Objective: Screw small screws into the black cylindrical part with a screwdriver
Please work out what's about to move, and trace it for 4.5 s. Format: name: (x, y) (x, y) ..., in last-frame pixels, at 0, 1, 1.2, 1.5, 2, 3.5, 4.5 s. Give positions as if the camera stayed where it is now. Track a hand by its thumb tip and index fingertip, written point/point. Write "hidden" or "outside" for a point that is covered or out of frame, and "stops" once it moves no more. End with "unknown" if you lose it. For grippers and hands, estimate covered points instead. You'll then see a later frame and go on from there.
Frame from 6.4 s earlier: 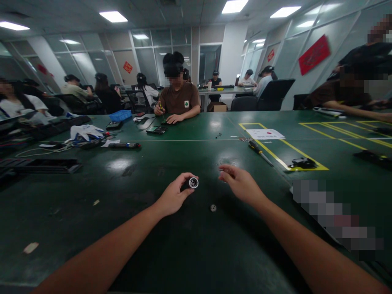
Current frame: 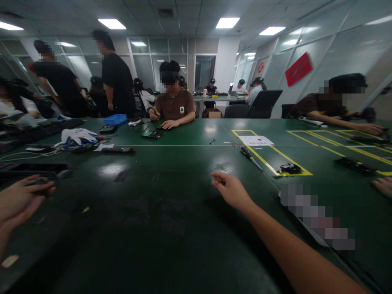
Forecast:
black cylinder with silver rim: (40, 187) (194, 196) (190, 197) stops
screwdriver with amber handle: (218, 180) (225, 185) (218, 188) (218, 190) (221, 188) (217, 186) (212, 184)
left hand: (52, 172)/(52, 176) (199, 205)/(201, 190) (197, 206)/(199, 189) (197, 206)/(198, 189) (196, 206)/(198, 189) (193, 202)/(196, 187) (192, 204)/(195, 187)
right hand: (214, 181)/(210, 175) (224, 181)/(218, 185) (213, 187)/(209, 191) (212, 190)/(208, 192) (217, 188)/(211, 189) (213, 186)/(210, 188) (209, 179)/(206, 182)

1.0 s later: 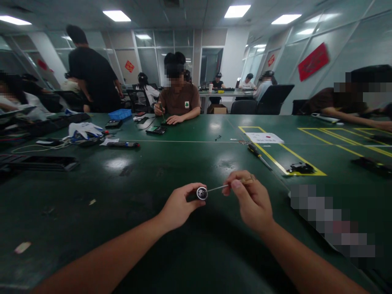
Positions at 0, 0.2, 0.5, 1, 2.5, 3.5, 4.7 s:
black cylinder with silver rim: (200, 194) (196, 194) (195, 194) (195, 194) (193, 193) stops
screwdriver with amber handle: (234, 184) (226, 186) (226, 188) (229, 186) (225, 184) (219, 181) (219, 179)
left hand: (205, 203)/(207, 187) (203, 203)/(204, 186) (202, 204)/(204, 187) (202, 204)/(204, 186) (198, 199)/(202, 185) (197, 201)/(201, 184) (196, 199)/(199, 183)
right hand: (233, 179)/(226, 183) (221, 185)/(216, 189) (219, 188)/(215, 190) (225, 186)/(219, 187) (221, 184)/(217, 186) (217, 177)/(212, 180) (219, 175)/(215, 177)

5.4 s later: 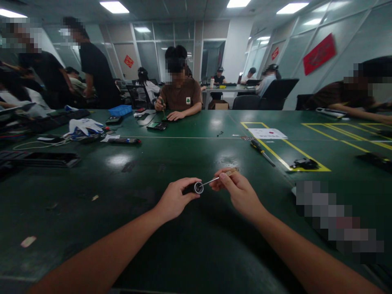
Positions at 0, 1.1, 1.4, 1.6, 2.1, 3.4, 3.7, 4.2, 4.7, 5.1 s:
black cylinder with silver rim: (194, 188) (193, 187) (193, 187) (193, 187) (194, 188) (193, 185) (192, 185) (191, 184) (188, 181) (192, 189)
left hand: (199, 196)/(202, 181) (198, 194)/(201, 179) (198, 194)/(200, 180) (197, 194)/(201, 180) (198, 194)/(203, 180) (196, 191)/(200, 178) (196, 192)/(200, 178) (194, 190)/(198, 177) (190, 186)/(193, 173) (193, 193)/(201, 183)
right hand: (219, 173)/(216, 176) (218, 176)/(214, 178) (218, 172)/(216, 175) (218, 171)/(216, 175) (220, 170)/(218, 175) (227, 166)/(226, 170) (220, 171)/(217, 174) (221, 171)/(219, 174) (222, 168)/(220, 171) (224, 166)/(222, 170)

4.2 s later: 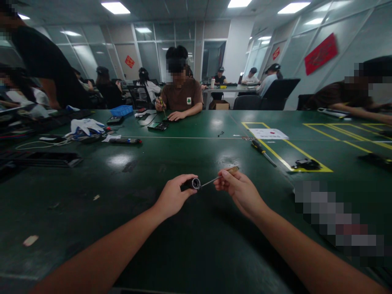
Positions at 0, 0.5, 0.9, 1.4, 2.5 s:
black cylinder with silver rim: (191, 184) (188, 181) (192, 189) (195, 192) hidden
screwdriver with amber handle: (222, 176) (223, 174) (224, 173) (230, 171) (236, 167)
left hand: (194, 190)/(198, 177) (191, 186)/(194, 173) (193, 193)/(202, 183) (203, 201)/(204, 178) (195, 182)/(198, 179)
right hand: (222, 171)/(219, 174) (223, 168)/(221, 171) (225, 166)/(223, 170) (228, 164)/(226, 168) (236, 159)/(234, 165)

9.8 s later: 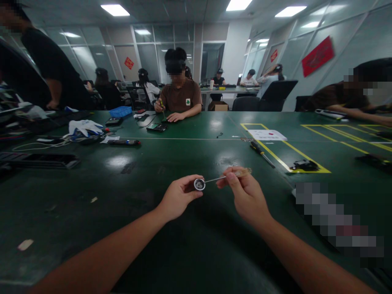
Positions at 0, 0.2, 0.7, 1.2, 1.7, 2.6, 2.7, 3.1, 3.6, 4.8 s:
screwdriver with amber handle: (229, 176) (228, 178) (226, 183) (225, 180) (228, 181) (228, 184) stops
right hand: (227, 171)/(223, 174) (224, 175)/(220, 178) (219, 182)/(214, 185) (219, 177)/(215, 183) (220, 177)/(217, 182) (219, 179)/(216, 185) (217, 181)/(215, 187) (220, 179)/(217, 185) (218, 182)/(215, 187) (216, 183)/(215, 186)

